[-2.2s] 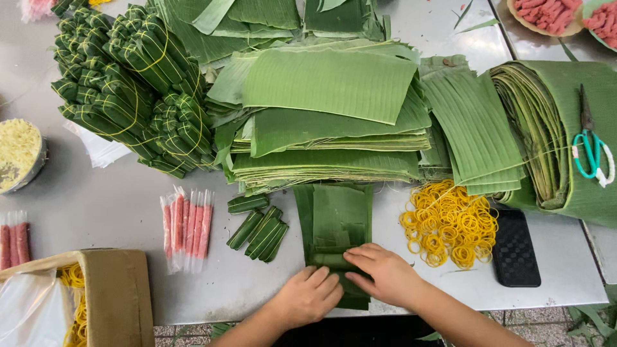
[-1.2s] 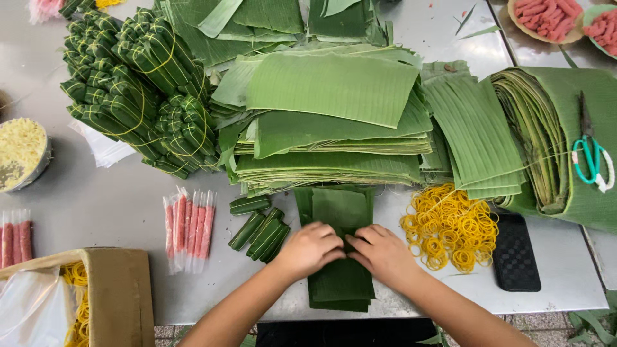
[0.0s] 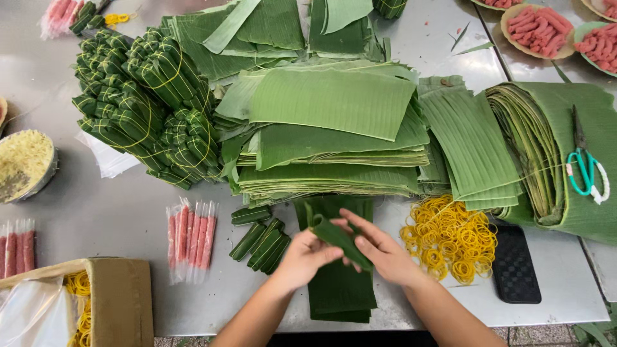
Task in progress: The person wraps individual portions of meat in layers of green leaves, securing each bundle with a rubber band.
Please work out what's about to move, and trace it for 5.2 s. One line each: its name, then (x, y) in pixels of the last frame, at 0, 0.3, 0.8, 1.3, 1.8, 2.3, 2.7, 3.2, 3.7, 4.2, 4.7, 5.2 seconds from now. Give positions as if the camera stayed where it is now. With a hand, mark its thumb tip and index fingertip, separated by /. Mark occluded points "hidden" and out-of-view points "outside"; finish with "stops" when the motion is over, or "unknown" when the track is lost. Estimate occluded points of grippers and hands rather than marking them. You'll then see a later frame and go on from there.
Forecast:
rolled banana leaf parcel: (340, 241) (335, 271) (339, 263) (343, 285) (357, 288) (361, 286) (359, 293) (359, 273) (323, 253) (260, 231) (326, 265) (321, 308)
yellow rubber band: hidden hidden hidden hidden hidden hidden hidden hidden (324, 263) (301, 267) (325, 265) (315, 305)
left hand: (339, 250)/(342, 224) (330, 273)/(341, 253) (339, 303)/(333, 237) (323, 282)/(359, 262) (343, 317)/(343, 255) (358, 317)/(355, 254) (360, 331)/(354, 258) (360, 305)/(356, 241) (333, 291)/(312, 226) (285, 254)/(274, 227) (342, 295)/(310, 234) outside/(324, 268)
right hand: (355, 242)/(342, 220) (353, 301)/(339, 256) (344, 298)/(334, 251) (337, 287)/(332, 276) (357, 261)/(349, 256) (373, 257)/(353, 254) (435, 215)/(440, 210) (394, 253)/(394, 246) (347, 298)/(347, 296) (346, 323)/(345, 316) (340, 288)/(321, 270) (340, 275)/(336, 287)

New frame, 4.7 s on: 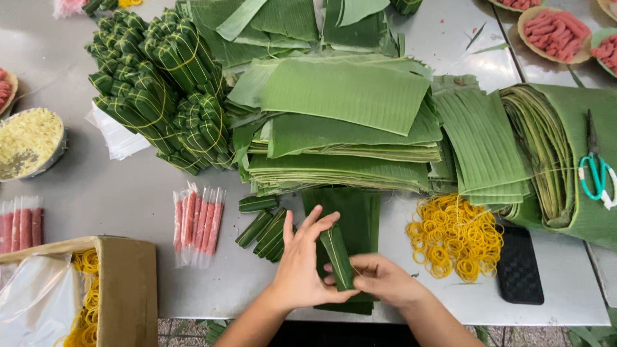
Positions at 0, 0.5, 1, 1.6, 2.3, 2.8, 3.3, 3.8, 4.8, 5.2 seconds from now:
rolled banana leaf parcel: (337, 256) (331, 298) (258, 224) (250, 224) stops
dark green banana leaf piece: (349, 231) (349, 231) (349, 231) (326, 242) (263, 249) (340, 242) (278, 239) (320, 258) (260, 224) (250, 237)
yellow rubber band: (336, 256) (326, 294) hidden hidden hidden hidden hidden hidden hidden hidden
left hand: (353, 287)/(326, 224) (328, 339)/(339, 258) (258, 256)/(249, 217) (318, 266)/(328, 262) (274, 270)/(275, 257) (338, 288)/(328, 258) (262, 273)/(269, 256) (297, 259)/(304, 238) (261, 236)/(281, 223) (269, 242)/(278, 219)
right hand: (351, 280)/(330, 261) (350, 267)/(346, 279) (348, 294)/(350, 272) (348, 318)/(343, 294) (392, 279)/(395, 258) (366, 279)/(358, 270) (358, 268)/(358, 243) (395, 253)/(396, 244) (364, 225)/(362, 220) (331, 138)/(333, 118)

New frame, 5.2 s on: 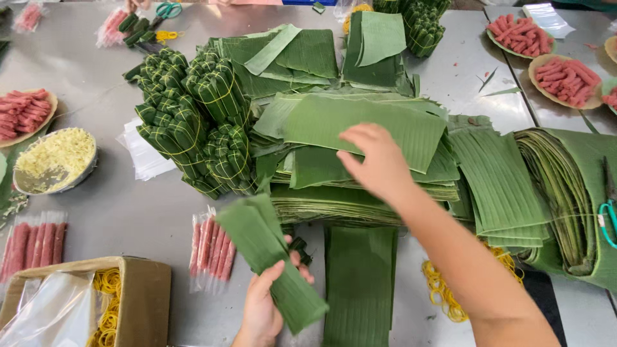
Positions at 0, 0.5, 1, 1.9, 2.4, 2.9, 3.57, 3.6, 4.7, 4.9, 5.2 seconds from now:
dark green banana leaf piece: (272, 260) (280, 267) (284, 224) hidden hidden hidden hidden hidden hidden hidden hidden
long light green banana leaf sheet: (362, 128) (352, 80) (354, 226) (351, 287) (357, 333) (355, 273) (351, 265) (351, 265) hidden hidden hidden
plastic-wrapped pink meat stick: hidden hidden hidden hidden hidden hidden (307, 274) (319, 280) hidden hidden hidden
left hand: (280, 263)/(289, 240) (267, 254)/(292, 242) (302, 248)/(313, 237) (329, 274)/(345, 275) (363, 328)/(369, 322) (235, 240)/(231, 232) (301, 273)/(305, 259) (311, 276)/(317, 266) (353, 280)/(354, 266) (351, 289)/(355, 276) (350, 274)/(352, 262)
right hand: (341, 163)/(344, 144) (407, 145)/(402, 129) (401, 266)/(382, 254) (362, 295)/(347, 279) (356, 313)/(368, 302) (365, 300)/(353, 282) (355, 295)/(346, 278) (357, 293)/(348, 280) (365, 288)/(366, 277) (365, 291)/(366, 276) (367, 282)/(365, 265)

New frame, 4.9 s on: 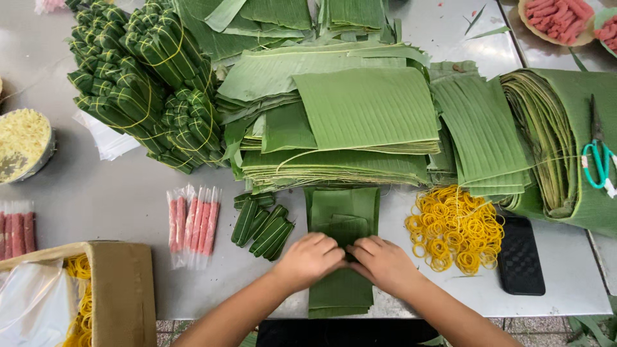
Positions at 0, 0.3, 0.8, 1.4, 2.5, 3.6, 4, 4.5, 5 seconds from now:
rolled banana leaf parcel: (347, 254) (342, 242) (334, 257) (343, 266) (343, 229) (342, 257) (359, 270) (358, 284) (360, 279)
left hand: (336, 264)/(339, 252) (334, 250)/(336, 238) (327, 314)/(328, 300) (332, 282)/(330, 272) (336, 239)/(335, 225) (349, 268)/(338, 254) (350, 311)/(344, 228) (348, 286)/(366, 251) (352, 277)/(365, 260)
right hand: (351, 266)/(351, 251) (352, 256)/(349, 240) (349, 269)/(345, 253) (350, 286)/(346, 268) (350, 240)/(347, 219) (356, 294)/(347, 252) (366, 303)/(350, 242) (357, 296)/(349, 272) (360, 283)/(355, 260)

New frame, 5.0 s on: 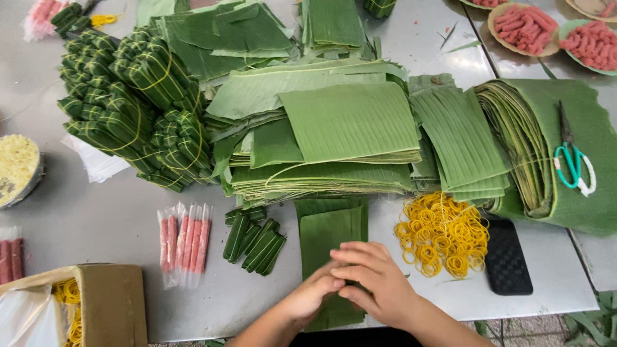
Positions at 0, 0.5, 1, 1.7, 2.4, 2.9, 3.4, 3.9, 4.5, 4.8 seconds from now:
rolled banana leaf parcel: (347, 281) (351, 283) (362, 293) (340, 277) (318, 250) (279, 234) (323, 262) (311, 301) (234, 237) (224, 237)
squarish light green banana leaf sheet: (351, 121) (351, 121) (351, 121) (351, 121) (351, 121) (351, 121) (351, 121) (351, 121) (344, 125) (299, 194)
yellow rubber band: hidden hidden hidden hidden (315, 255) (319, 264) (321, 262) (310, 299) hidden hidden
left hand: (339, 281)/(353, 264) (333, 311)/(353, 262) (362, 322)/(357, 256) (347, 313)/(341, 244) (325, 284)/(307, 221) (298, 263)/(276, 215) (337, 292)/(308, 230) (308, 342)/(322, 261) (244, 270)/(238, 234) (265, 229)/(278, 218)
right hand: (346, 285)/(341, 262) (362, 269)/(353, 263) (366, 264)/(353, 259) (399, 255)/(398, 249) (335, 298)/(340, 297) (378, 303)/(368, 306) (335, 292)/(319, 269) (334, 265)/(329, 279) (322, 169)/(319, 159) (315, 275)/(315, 264)

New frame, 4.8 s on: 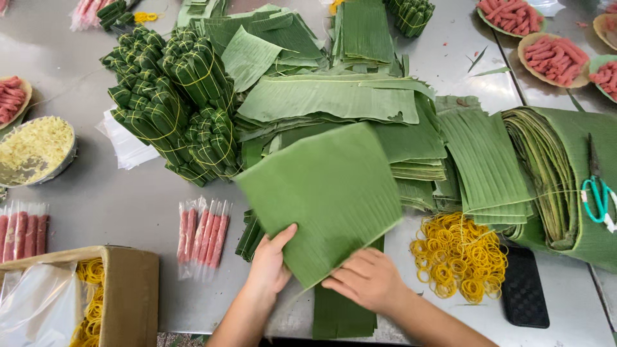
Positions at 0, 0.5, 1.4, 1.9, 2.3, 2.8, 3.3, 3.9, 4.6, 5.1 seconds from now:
squarish light green banana leaf sheet: (323, 198) (213, 214) (277, 212) (346, 257) (352, 253) (344, 293) (347, 319) (345, 268) stops
plastic-wrapped pink meat stick: hidden hidden hidden (187, 228) (187, 228) (187, 228) (187, 228) (187, 228) (192, 216) (341, 270)
left hand: (287, 229)/(299, 219) (239, 225)/(248, 213) (281, 243)/(277, 226) (334, 261)/(337, 253) (340, 275)/(348, 278) (323, 263)/(347, 267) (352, 318)/(352, 309) (188, 224)/(182, 221) (203, 226)/(201, 224) (315, 267)/(327, 272)
right hand: (334, 279)/(335, 268) (427, 238)/(415, 266) (492, 211)/(472, 194) (370, 270)/(359, 274) (359, 286)/(362, 267) (363, 317)/(336, 300) (344, 295)/(358, 289) (346, 297)/(329, 282) (335, 308)/(326, 282) (361, 280)/(362, 295)

